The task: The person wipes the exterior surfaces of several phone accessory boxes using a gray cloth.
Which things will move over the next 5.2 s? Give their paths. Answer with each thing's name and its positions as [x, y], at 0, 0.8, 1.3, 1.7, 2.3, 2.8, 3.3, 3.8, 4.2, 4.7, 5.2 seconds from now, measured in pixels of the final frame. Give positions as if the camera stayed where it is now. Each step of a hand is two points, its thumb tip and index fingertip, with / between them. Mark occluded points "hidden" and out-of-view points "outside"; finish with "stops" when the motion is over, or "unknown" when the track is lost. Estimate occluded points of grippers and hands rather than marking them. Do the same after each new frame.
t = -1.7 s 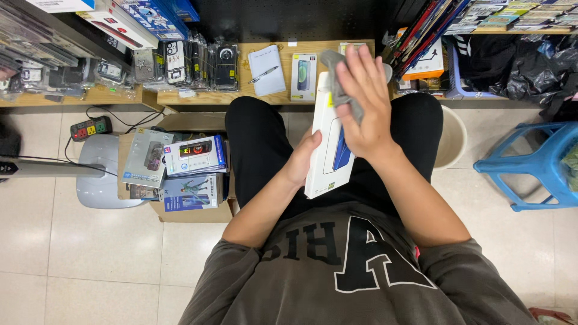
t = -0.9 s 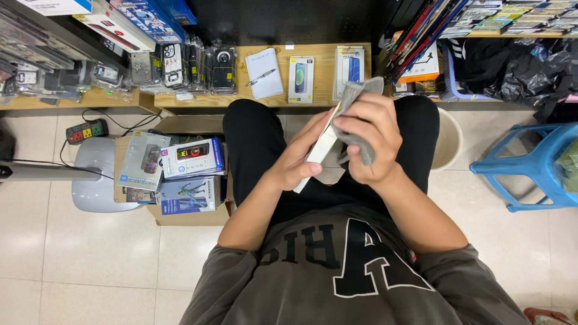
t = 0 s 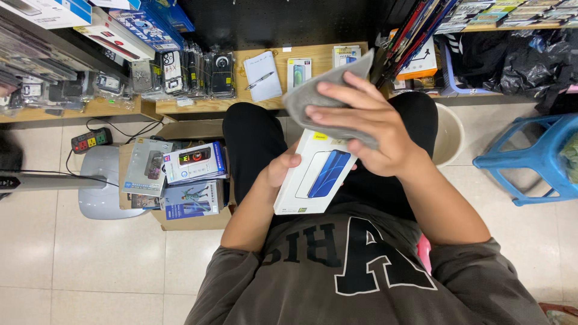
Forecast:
white screen protector box: [318, 167] [309, 140] [285, 120] [303, 127] [277, 108] [281, 104] [290, 94] [338, 144] [317, 165] [322, 162] [309, 134]
gray cloth: [327, 95] [365, 113] [308, 159] [325, 140] [317, 162] [323, 153] [314, 152] [356, 77] [326, 120] [336, 115] [342, 137]
left hand: [302, 165]/[332, 136] [279, 123]/[308, 106] [261, 113]/[273, 110] [276, 113]/[287, 103] [256, 105]/[267, 98] [258, 117]/[260, 95] [271, 123]/[301, 97] [330, 165]/[343, 127] [298, 136]/[325, 123] [307, 149]/[334, 135] [306, 148]/[304, 100]
right hand: [360, 151]/[321, 119] [382, 122]/[373, 97] [324, 198]/[302, 165] [337, 175]/[318, 140] [331, 182]/[312, 157] [315, 165]/[324, 145] [300, 200]/[289, 169] [349, 120]/[350, 72] [310, 172]/[304, 126] [337, 135]/[334, 94] [353, 151]/[349, 130]

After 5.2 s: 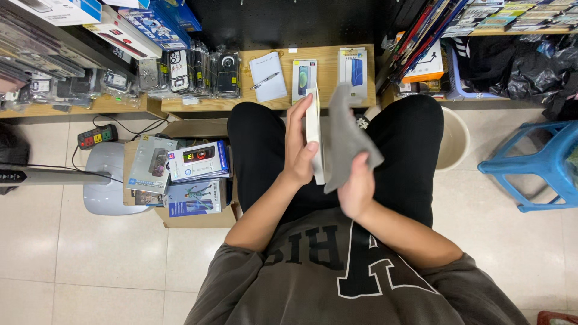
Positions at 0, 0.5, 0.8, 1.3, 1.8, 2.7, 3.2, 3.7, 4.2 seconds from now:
white screen protector box: [315, 135] [319, 147] [300, 140] [302, 143] [310, 143] [271, 123] [269, 128] [246, 121] [259, 144]
gray cloth: [348, 140] [336, 133] [323, 141] [319, 122] [312, 125] [335, 152] [322, 136] [317, 154] [331, 135]
left hand: [312, 150]/[310, 101] [316, 194]/[312, 133] [288, 181]/[279, 123] [279, 135]/[292, 98] [271, 116]/[304, 113] [225, 113]/[246, 98] [232, 118]/[255, 106] [193, 133]/[208, 110] [222, 184]/[218, 126]
right hand: [359, 154]/[355, 133] [337, 150]/[333, 105] [321, 149]/[320, 120] [326, 176]/[307, 130] [291, 180]/[276, 148] [340, 179]/[329, 156] [297, 181]/[295, 150] [333, 158]/[315, 154] [338, 130]/[325, 115]

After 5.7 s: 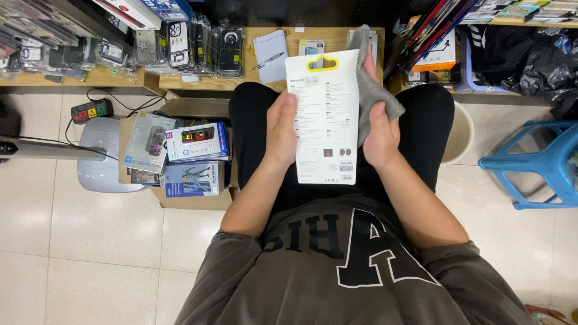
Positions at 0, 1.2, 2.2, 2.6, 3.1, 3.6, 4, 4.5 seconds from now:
white screen protector box: [325, 119] [325, 137] [312, 102] [307, 97] [301, 93] [284, 85] [334, 131] [310, 89]
gray cloth: [372, 90] [362, 64] [361, 121] [326, 119] [348, 116] [353, 145] [359, 71] [321, 141]
left hand: [291, 97]/[311, 88] [316, 129]/[337, 102] [323, 109]/[294, 72] [301, 101]/[281, 71] [268, 94]/[283, 81] [250, 96]/[284, 64] [315, 114]/[354, 120] [287, 98]/[322, 88]
right hand: [370, 105]/[366, 64] [335, 132]/[340, 75] [380, 140]/[361, 107] [327, 152]/[320, 115] [356, 147]/[339, 111] [376, 144]/[352, 126] [333, 147]/[331, 80] [309, 196]/[294, 159]

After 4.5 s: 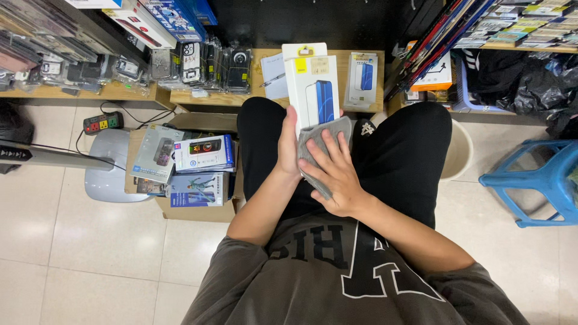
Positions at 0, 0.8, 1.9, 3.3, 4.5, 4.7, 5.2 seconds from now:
white screen protector box: [313, 101] [330, 111] [335, 134] [339, 159] [338, 166] [337, 161] [340, 156]
gray cloth: [323, 149] [351, 111] [370, 149] [417, 133] [424, 141] [418, 137] [398, 149]
left hand: [292, 109]/[325, 100] [342, 135]/[320, 92] [333, 182]/[336, 117] [316, 195]/[352, 145] [313, 200]/[353, 150] [312, 197]/[352, 146] [306, 187]/[349, 140]
right hand: [312, 201]/[297, 165] [354, 156]/[340, 109] [370, 149]/[360, 131] [359, 161]/[357, 163] [365, 165]/[363, 176] [367, 162]/[376, 181] [363, 183]/[360, 170]

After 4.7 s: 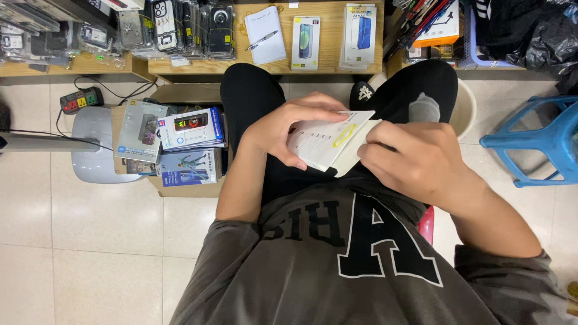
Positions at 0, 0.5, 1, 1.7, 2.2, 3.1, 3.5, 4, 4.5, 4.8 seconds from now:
white screen protector box: [331, 141] [333, 135] [329, 142] [326, 137] [328, 135] [342, 131] [339, 140] [333, 142] [347, 126] [350, 118]
gray cloth: [423, 110] [399, 126] [420, 113] [416, 100] [414, 91] [394, 113] [393, 143] [385, 171] [383, 155] [381, 152]
left hand: [304, 181]/[347, 121] [298, 169]/[344, 114] [300, 169]/[345, 127] [302, 163]/[348, 123] [320, 153]/[355, 112] [322, 176]/[355, 110] [322, 190]/[352, 119] [307, 186]/[345, 125] [336, 138]/[338, 95] [343, 124]/[328, 96]
right hand: [363, 141]/[373, 163] [359, 166]/[356, 151] [350, 165]/[354, 145] [349, 142]/[358, 127] [353, 130]/[363, 114] [356, 140]/[356, 131] [357, 156]/[374, 120] [367, 147]/[379, 124] [377, 119]/[393, 122] [378, 114]/[392, 117]

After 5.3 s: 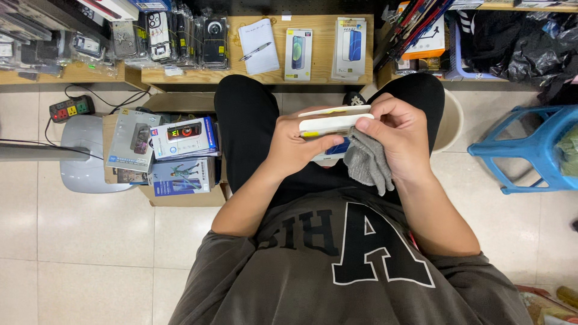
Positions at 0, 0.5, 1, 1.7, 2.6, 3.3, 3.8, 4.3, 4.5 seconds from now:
white screen protector box: [334, 129] [307, 124] [297, 107] [310, 132] [311, 111] [321, 116] [318, 124] [313, 133] [320, 130]
gray cloth: [368, 161] [404, 136] [377, 139] [335, 103] [333, 122] [312, 135] [383, 97] [327, 114] [366, 107]
left hand: [342, 139]/[337, 119] [312, 104]/[305, 94] [303, 98]/[295, 87] [320, 121]/[324, 115] [314, 112]/[311, 93] [321, 131]/[322, 116] [316, 120]/[318, 105] [320, 123]/[324, 113] [319, 123]/[322, 109]
right hand: [360, 122]/[371, 125] [448, 85]/[398, 104] [397, 124]/[382, 121] [328, 147]/[318, 105] [334, 157]/[321, 120] [310, 169]/[298, 136] [400, 94]/[393, 90] [325, 147]/[314, 116] [378, 104]/[367, 89]

